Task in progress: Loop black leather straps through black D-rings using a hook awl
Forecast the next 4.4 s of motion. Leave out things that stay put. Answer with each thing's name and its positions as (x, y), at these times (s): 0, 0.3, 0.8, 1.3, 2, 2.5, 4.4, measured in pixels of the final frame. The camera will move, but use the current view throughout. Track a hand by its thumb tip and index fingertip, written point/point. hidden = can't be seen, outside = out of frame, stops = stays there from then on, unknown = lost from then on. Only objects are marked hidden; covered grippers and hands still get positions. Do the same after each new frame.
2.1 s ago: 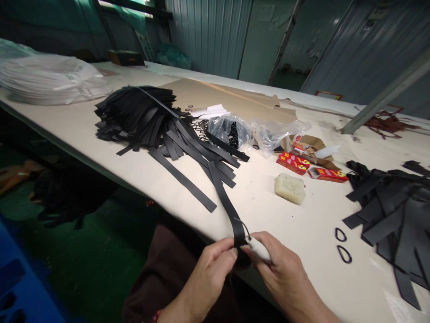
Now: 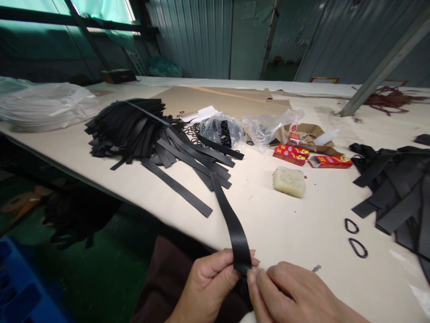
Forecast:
white-handled hook awl: hidden hidden (273, 257) (264, 253) outside hidden (320, 173)
black leather strap: (232, 223) (232, 223) (228, 221) (232, 220) (239, 229) (242, 234) hidden
left hand: (247, 264)/(257, 260) (244, 267)/(257, 262) (240, 259)/(256, 258) (242, 261)/(258, 272) (245, 272)/(261, 280) (246, 280)/(268, 286) unknown

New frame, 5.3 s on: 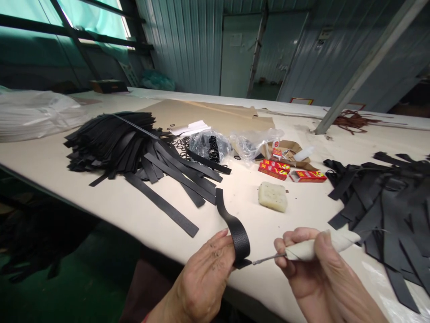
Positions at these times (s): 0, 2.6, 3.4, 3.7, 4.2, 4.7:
white-handled hook awl: (312, 249) (277, 256) (253, 279) (251, 286) (256, 268) (252, 270)
black leather strap: (234, 230) (206, 246) (224, 258) (228, 251) (233, 252) (229, 256)
black D-ring: (243, 264) hidden outside outside outside outside
left hand: (222, 266)/(240, 250) (202, 263)/(214, 293) (236, 304)/(248, 292) (244, 306)/(249, 299) (240, 306)/(256, 316) (225, 306)/(241, 300)
right hand: (315, 229)/(294, 241) (243, 255)/(244, 262) (232, 282)/(240, 300) (232, 284)/(244, 300) (237, 272)/(246, 293) (231, 276)/(244, 297)

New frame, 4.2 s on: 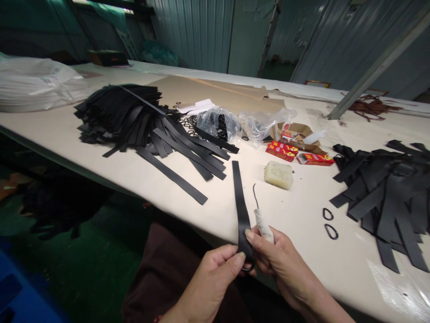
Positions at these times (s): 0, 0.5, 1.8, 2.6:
white-handled hook awl: (263, 226) (260, 227) (259, 235) (263, 239)
black leather strap: (242, 214) (239, 217) (233, 218) (237, 220)
left hand: (248, 252)/(261, 260) (234, 252)/(248, 250) (232, 229)/(233, 249) (244, 238)/(247, 248)
right hand: (247, 228)/(252, 245) (242, 230)/(250, 248) (240, 231)/(240, 243) (246, 235)/(249, 246)

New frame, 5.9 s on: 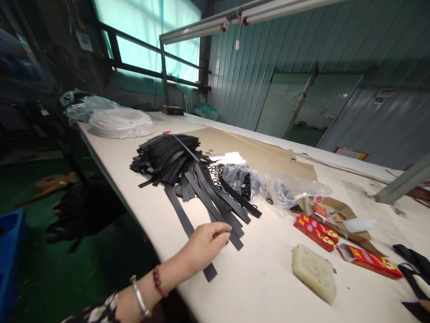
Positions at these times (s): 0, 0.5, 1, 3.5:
black leather strap: (242, 200) (249, 209) (215, 265) outside
left hand: (230, 233)/(236, 231) (254, 203)/(254, 196) outside outside

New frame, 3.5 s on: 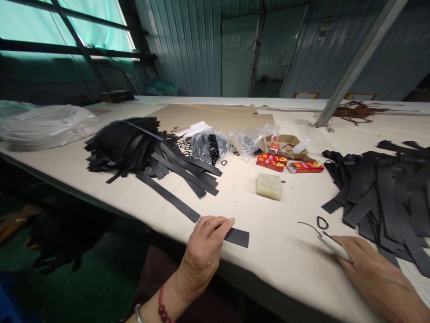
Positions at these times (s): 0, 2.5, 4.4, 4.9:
white-handled hook awl: (334, 246) hidden (252, 299) (244, 256)
black leather strap: (232, 236) (212, 219) (203, 266) (210, 242)
black D-ring: hidden (224, 223) (221, 293) hidden
left hand: (219, 233)/(237, 220) (219, 220)/(236, 241) (207, 253)/(217, 234) (215, 244)/(213, 218)

